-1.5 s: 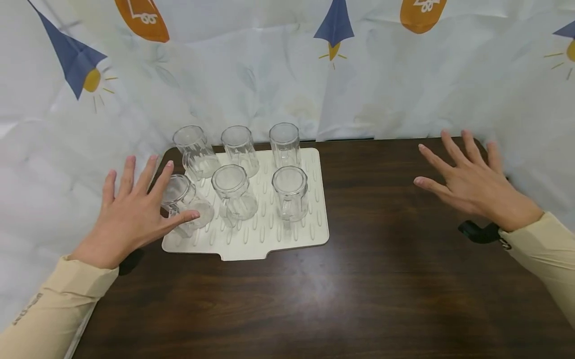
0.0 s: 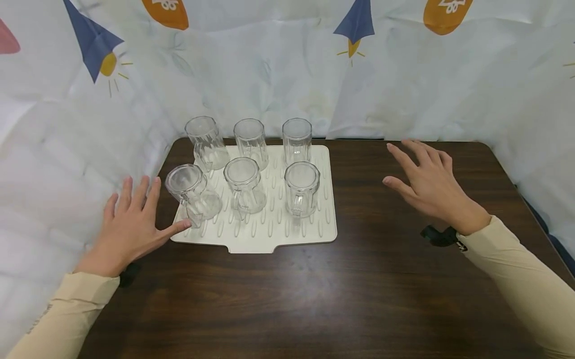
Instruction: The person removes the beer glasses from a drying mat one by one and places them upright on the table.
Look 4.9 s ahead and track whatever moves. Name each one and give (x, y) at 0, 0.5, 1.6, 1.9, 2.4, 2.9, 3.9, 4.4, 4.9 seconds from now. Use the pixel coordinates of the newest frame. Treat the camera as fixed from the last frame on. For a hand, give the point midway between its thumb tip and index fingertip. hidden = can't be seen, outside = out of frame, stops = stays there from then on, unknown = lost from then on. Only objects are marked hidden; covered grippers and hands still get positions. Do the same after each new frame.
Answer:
left hand: (160, 201) (167, 213) (177, 219) stops
right hand: (381, 161) (369, 167) (328, 188) (318, 193) (307, 203) (295, 211) (284, 221) stops

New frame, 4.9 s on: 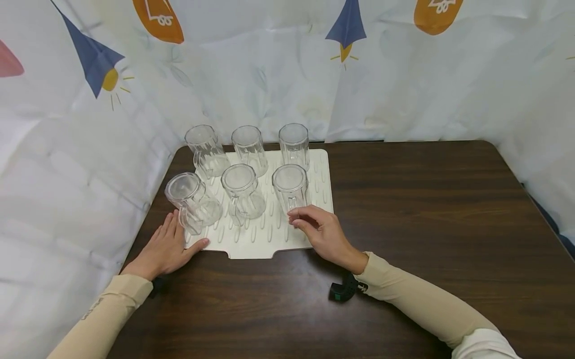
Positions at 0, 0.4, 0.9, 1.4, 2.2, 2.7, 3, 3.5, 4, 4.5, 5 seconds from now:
clear glass beer mug: (291, 190) (295, 187) (292, 185) (299, 177) (312, 168) (317, 165) (319, 161) (323, 158) (327, 155) (329, 156) (332, 159)
right hand: (281, 222) (286, 218) (289, 216) (296, 207) (307, 196) (311, 193) (314, 190) (317, 187) (320, 187) (325, 189) (328, 191)

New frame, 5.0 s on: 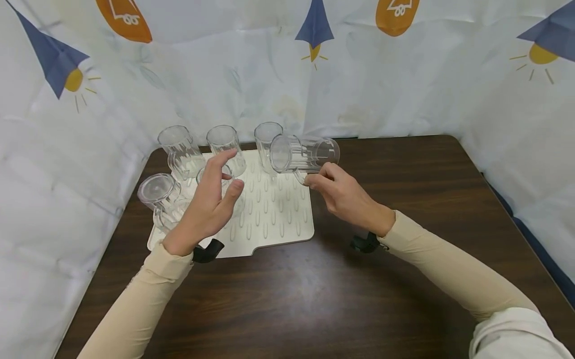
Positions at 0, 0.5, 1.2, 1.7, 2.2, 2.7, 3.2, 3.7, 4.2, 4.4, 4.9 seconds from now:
clear glass beer mug: (305, 155) (305, 159) (303, 165) (305, 169) (307, 174) (307, 174) (308, 175) (308, 172) stops
left hand: (228, 165) (252, 170) (259, 172) (268, 177) (278, 183) stops
right hand: (302, 186) (306, 189) (308, 197) (306, 204) (308, 210) (309, 211) (306, 211) (310, 200) (332, 181) (337, 182) (336, 191)

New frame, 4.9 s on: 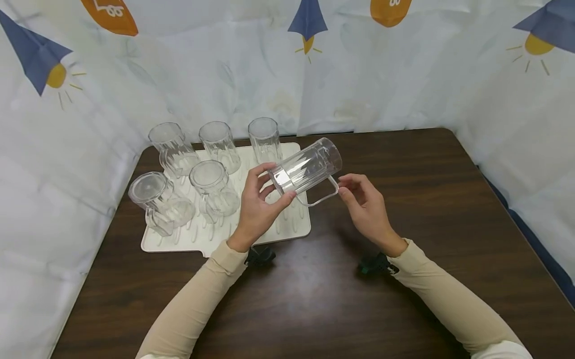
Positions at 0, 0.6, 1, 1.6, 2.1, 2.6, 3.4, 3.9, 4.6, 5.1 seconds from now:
clear glass beer mug: (306, 167) (309, 164) (312, 162) (313, 160) (313, 159) (314, 160) (318, 154) (319, 149) (324, 138) (328, 130)
left hand: (275, 179) (278, 176) (281, 175) (281, 173) (281, 171) (281, 170) (280, 166) (264, 163) (234, 155) (197, 153)
right hand: (332, 187) (325, 193) (322, 193) (327, 185) (330, 185) (331, 183) (337, 177) (339, 172) (345, 160) (348, 153)

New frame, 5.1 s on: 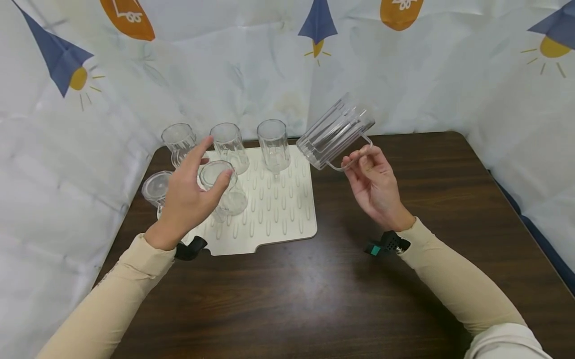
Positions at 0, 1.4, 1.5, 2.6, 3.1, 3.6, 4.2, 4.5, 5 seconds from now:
clear glass beer mug: (336, 132) (342, 119) (344, 118) (348, 117) (343, 121) (338, 126) (333, 131) stops
left hand: (208, 153) (121, 183) (121, 190) (150, 223) (160, 227) (165, 228) stops
right hand: (356, 155) (354, 137) (355, 136) (354, 137) (345, 141) (338, 144) (332, 147) (331, 148) (327, 150)

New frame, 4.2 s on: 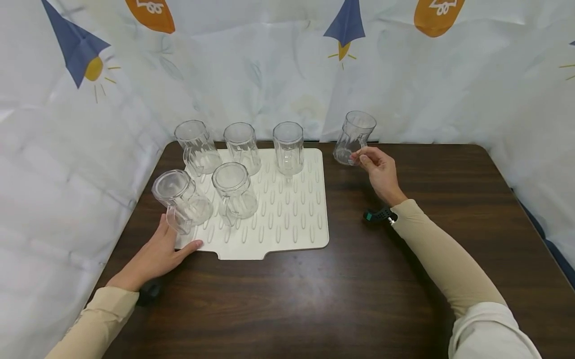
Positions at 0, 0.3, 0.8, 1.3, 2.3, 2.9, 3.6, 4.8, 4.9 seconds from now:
right hand: (351, 154) (349, 155) (345, 157) (341, 156) (374, 141) (369, 137) (325, 156) (265, 188) (261, 191)

